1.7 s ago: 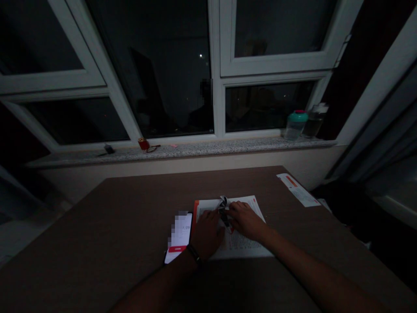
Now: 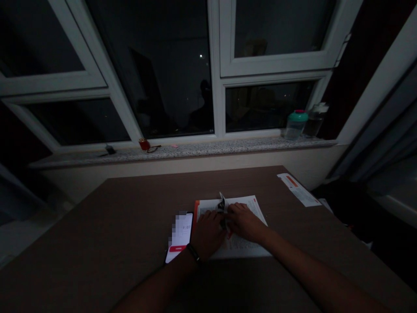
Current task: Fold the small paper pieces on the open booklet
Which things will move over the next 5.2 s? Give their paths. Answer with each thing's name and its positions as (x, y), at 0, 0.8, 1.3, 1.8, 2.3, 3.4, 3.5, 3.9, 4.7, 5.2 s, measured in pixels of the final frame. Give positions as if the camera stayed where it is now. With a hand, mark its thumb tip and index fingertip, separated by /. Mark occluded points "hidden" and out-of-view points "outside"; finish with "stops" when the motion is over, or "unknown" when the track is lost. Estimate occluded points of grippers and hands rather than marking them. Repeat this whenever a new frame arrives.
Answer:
left hand: (224, 229)/(225, 220) (228, 231)/(225, 217) (229, 231)/(225, 218) (227, 232)/(226, 217) (230, 237)/(227, 218) (221, 226)/(223, 224) (222, 227)/(226, 223) (225, 231)/(229, 223) (230, 234)/(231, 230) (229, 235)/(230, 227)
right hand: (230, 224)/(222, 218) (230, 222)/(220, 212) (232, 222)/(224, 215) (231, 221)/(224, 213) (231, 228)/(225, 212) (238, 219)/(227, 212) (236, 220)/(226, 211) (234, 222)/(231, 220) (234, 215)/(235, 216) (235, 212)/(235, 213)

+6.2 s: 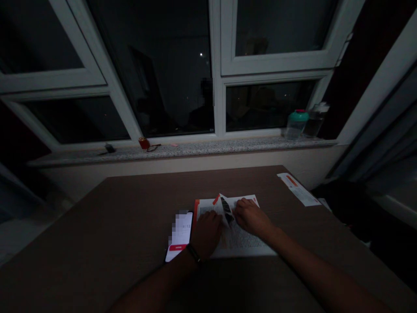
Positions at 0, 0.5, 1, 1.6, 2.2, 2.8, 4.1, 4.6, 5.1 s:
left hand: (220, 225)/(223, 222) (221, 225)/(222, 223) (221, 228)/(224, 218) (222, 228)/(226, 220) (228, 234)/(234, 222) (231, 240)/(233, 219) (232, 237)/(234, 224) (227, 229)/(226, 215) (226, 226)/(225, 216)
right hand: (237, 214)/(237, 218) (239, 218)/(237, 219) (237, 216)/(232, 215) (232, 215)/(232, 217) (232, 216)/(230, 216) (233, 212)/(227, 209) (232, 218)/(227, 209) (230, 220)/(223, 213) (229, 221)/(224, 215)

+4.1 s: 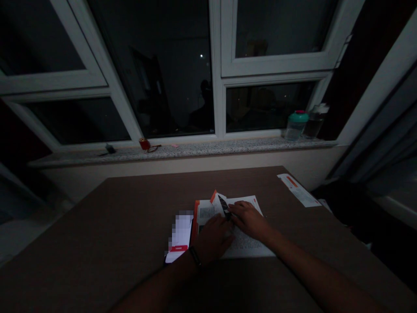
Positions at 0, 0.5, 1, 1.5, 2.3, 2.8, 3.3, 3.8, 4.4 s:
left hand: (232, 238)/(234, 224) (227, 230)/(226, 216) (227, 227)/(225, 217) (229, 229)/(227, 219) (224, 221)/(225, 217) (227, 230)/(225, 215) (225, 230)/(226, 217) (224, 230)/(226, 216) (223, 221)/(223, 218)

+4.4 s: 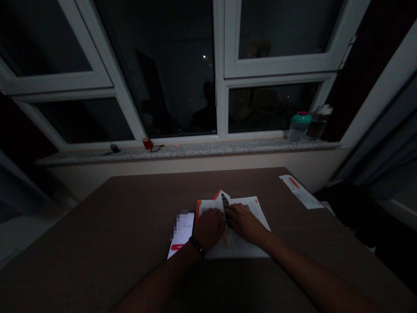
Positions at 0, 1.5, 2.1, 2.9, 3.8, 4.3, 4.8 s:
left hand: (224, 221)/(224, 218) (227, 240)/(227, 216) (230, 243)/(228, 215) (231, 245)/(229, 216) (222, 228)/(226, 215) (224, 225)/(227, 215) (228, 236)/(227, 214)
right hand: (230, 222)/(224, 214) (230, 231)/(224, 214) (229, 231)/(224, 215) (230, 222)/(225, 214) (231, 223)/(225, 214) (231, 225)/(225, 214) (231, 237)/(225, 212)

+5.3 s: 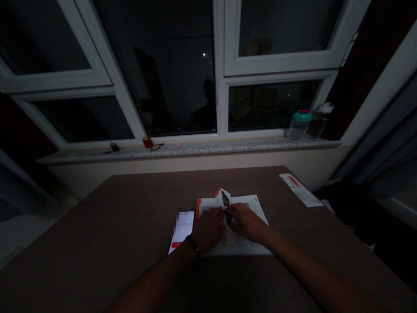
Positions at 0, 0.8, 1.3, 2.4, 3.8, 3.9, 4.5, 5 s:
left hand: (223, 226)/(227, 213) (227, 226)/(227, 214) (229, 232)/(229, 215) (227, 226)/(228, 215) (234, 239)/(230, 217) (233, 235)/(230, 217) (226, 228)/(226, 217) (225, 228)/(227, 212)
right hand: (232, 224)/(225, 213) (230, 225)/(225, 215) (231, 224)/(228, 216) (232, 220)/(227, 214) (232, 239)/(226, 214) (230, 237)/(226, 214) (231, 230)/(223, 218) (233, 230)/(223, 216)

